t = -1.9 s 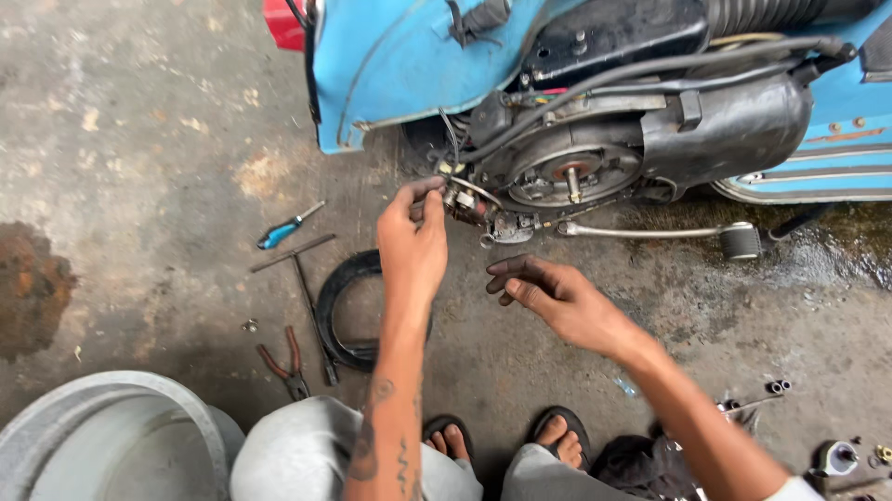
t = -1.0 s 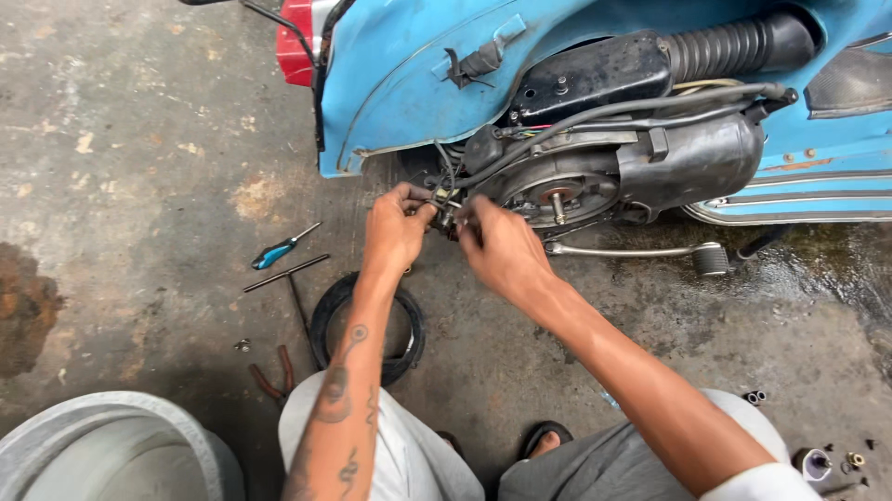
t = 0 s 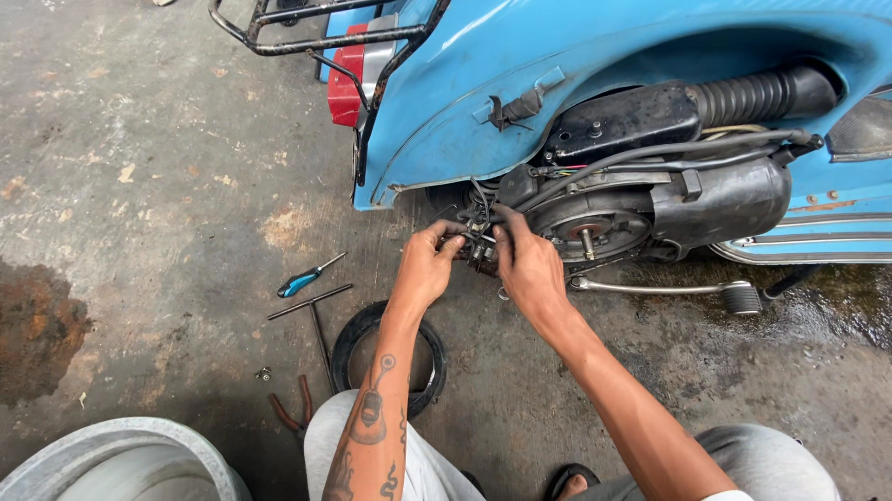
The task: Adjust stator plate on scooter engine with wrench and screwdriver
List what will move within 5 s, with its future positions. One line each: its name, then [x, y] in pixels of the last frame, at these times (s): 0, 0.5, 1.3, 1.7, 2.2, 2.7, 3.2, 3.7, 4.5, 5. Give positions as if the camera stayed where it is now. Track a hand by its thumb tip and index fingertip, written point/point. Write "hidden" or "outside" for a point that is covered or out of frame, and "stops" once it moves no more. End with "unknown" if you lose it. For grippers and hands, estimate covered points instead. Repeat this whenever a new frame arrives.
left hand: [459, 239]/[469, 229] [463, 240]/[463, 235] [454, 240]/[459, 230] [450, 234]/[452, 226] [447, 233]/[449, 225] [455, 238]/[454, 227] [444, 231]/[445, 227] [447, 239]/[446, 237] [440, 240]/[444, 232] [451, 254]/[451, 245]
right hand: [497, 232]/[492, 209] [488, 231]/[494, 231] [483, 238]/[484, 232] [474, 244]/[488, 246] [484, 235]/[478, 244] [488, 238]/[481, 241] [477, 248]/[473, 236] [473, 250]/[470, 233] [471, 244]/[471, 238] [463, 262]/[477, 271]

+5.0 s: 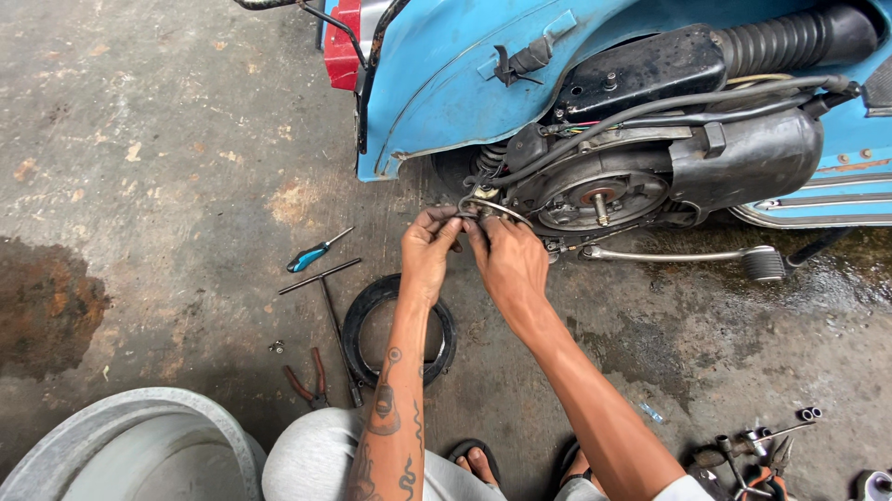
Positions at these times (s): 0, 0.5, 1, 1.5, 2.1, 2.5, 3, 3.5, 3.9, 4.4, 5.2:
stator plate with copper coils and black lead wire: [488, 218] [504, 226] [504, 226] [504, 226] [504, 226] [504, 226] [508, 224] [518, 240] [521, 236] [517, 226] [528, 228]
left hand: [457, 220]/[457, 211] [474, 228]/[470, 222] [489, 244]/[488, 240] [506, 257]/[510, 253] [520, 221]/[521, 217] [447, 260]/[457, 246] [502, 235]/[472, 200] [512, 255]/[496, 232] [523, 248]/[507, 234] [523, 246]/[509, 228] [529, 240]/[516, 231]
right hand: [468, 227]/[483, 237] [494, 246]/[507, 253] [502, 251]/[506, 244] [530, 241]/[520, 249] [519, 258]/[516, 253] [529, 250]/[525, 245] [547, 247]/[541, 243] [551, 241]/[544, 239] [557, 245]/[548, 239] [609, 206]/[582, 221] [613, 205]/[587, 217]

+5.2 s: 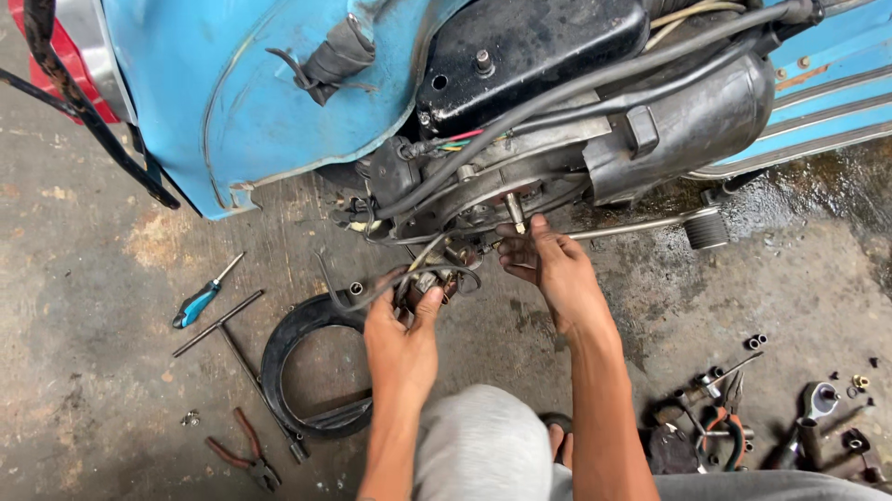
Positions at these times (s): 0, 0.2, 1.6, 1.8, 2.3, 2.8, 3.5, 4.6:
left hand: [435, 287]/[418, 272] [429, 287]/[415, 278] [424, 283]/[408, 262] [428, 280]/[412, 260] [430, 283]/[411, 260] [429, 277]/[408, 254] [405, 285]/[406, 276] [326, 317]/[378, 325]
right hand: [533, 217]/[504, 232] [516, 223]/[517, 234] [512, 231]/[519, 242] [524, 213]/[503, 237] [516, 224]/[507, 239] [508, 231]/[521, 236] [465, 256]/[482, 266] [452, 305]/[467, 278]

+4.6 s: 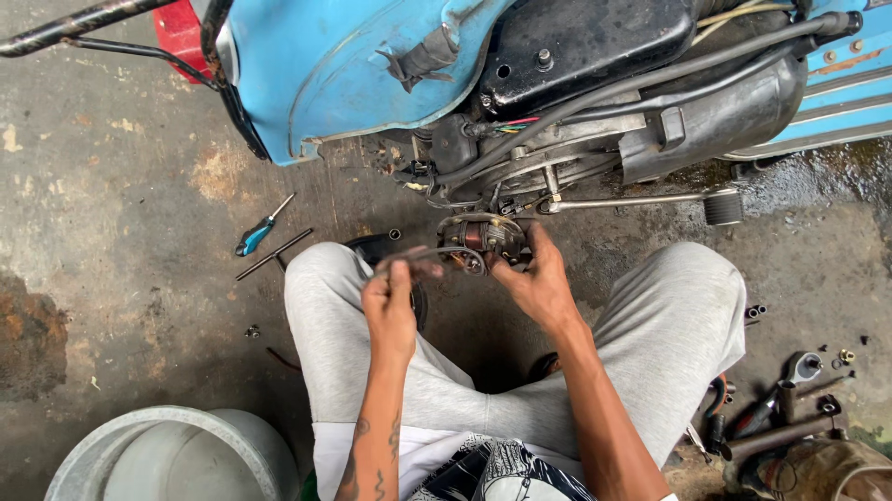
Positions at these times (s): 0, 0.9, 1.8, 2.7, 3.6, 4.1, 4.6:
stator plate with copper coils and black lead wire: [482, 244] [492, 240] [485, 249] [482, 245] [465, 244] [451, 250] [453, 251]
left hand: [396, 260]/[434, 270] [456, 275]/[459, 252] [457, 227]/[459, 223] [447, 226]/[455, 251] [447, 202]/[447, 225] [439, 204]/[439, 211] [429, 209]/[442, 217]
right hand: [491, 258]/[505, 237] [492, 259]/[510, 237] [499, 249]/[506, 236] [466, 272]/[484, 272] [448, 298]/[457, 300] [445, 214]/[463, 212] [407, 137]/[410, 148]

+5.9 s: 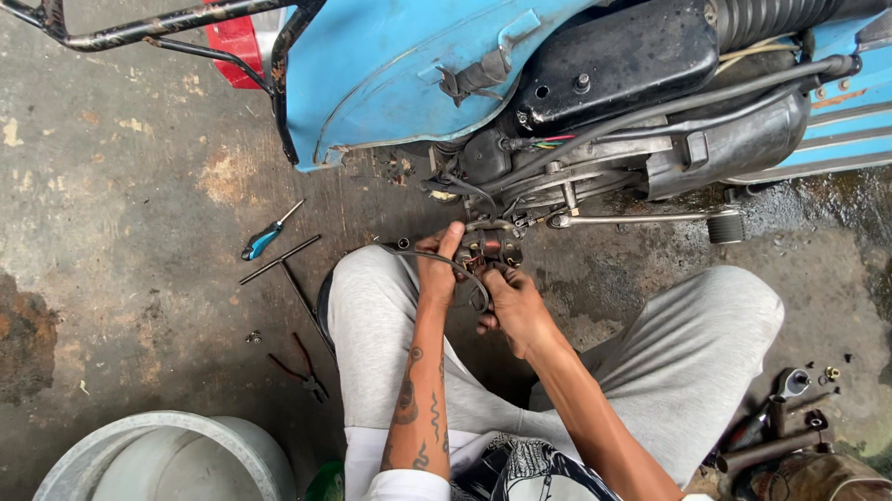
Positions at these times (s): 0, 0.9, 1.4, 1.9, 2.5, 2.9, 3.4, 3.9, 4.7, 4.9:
stator plate with copper coils and black lead wire: [488, 249] [482, 242] [478, 237] [482, 235] [477, 243] [482, 240] [479, 235] [478, 230] [461, 230] [465, 231]
left hand: [460, 220]/[459, 245] [449, 216]/[443, 240] [439, 212]/[442, 235] [441, 208]/[439, 239] [433, 217]/[436, 253] [435, 213]/[437, 252] [438, 210]/[438, 246] [436, 199]/[437, 234] stops
right hand: [475, 266]/[471, 287] [470, 260]/[464, 279] [487, 291]/[481, 322] [474, 252]/[468, 267] [493, 307]/[495, 309] [480, 256]/[475, 270] [487, 260]/[480, 260] [486, 249]/[495, 277] [461, 175]/[449, 167] [443, 158]/[437, 161]

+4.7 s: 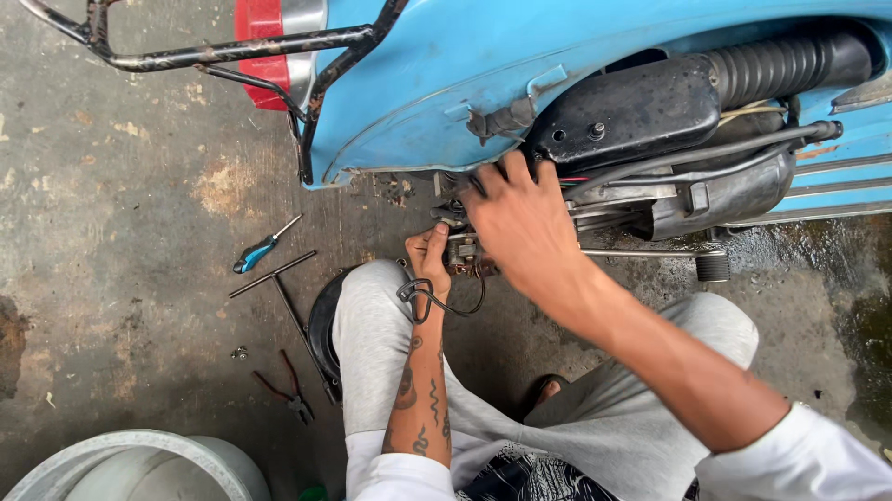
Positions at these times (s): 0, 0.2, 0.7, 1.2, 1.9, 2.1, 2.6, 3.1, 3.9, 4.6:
stator plate with copper coils and black lead wire: [468, 252] [471, 253] [456, 263] [484, 265] [495, 267] [496, 268] [489, 267] [490, 262] [480, 248] [480, 246]
left hand: [443, 224]/[439, 258] [446, 226]/[440, 257] [440, 230]/[444, 257] [436, 243]/[464, 272] [445, 260]/[465, 279] [466, 244]/[426, 201] [455, 197]/[470, 178] [448, 179]/[453, 173] [436, 154]/[424, 188] [470, 189]/[447, 186]
right hand: [482, 202]/[471, 193] [462, 184]/[455, 186] [440, 228]/[432, 208] [498, 279]/[484, 291] [496, 280]/[495, 291] [503, 281]/[497, 290] [498, 280]/[496, 291] [498, 279]/[504, 296] [486, 263]/[484, 272] [488, 265]/[487, 292]

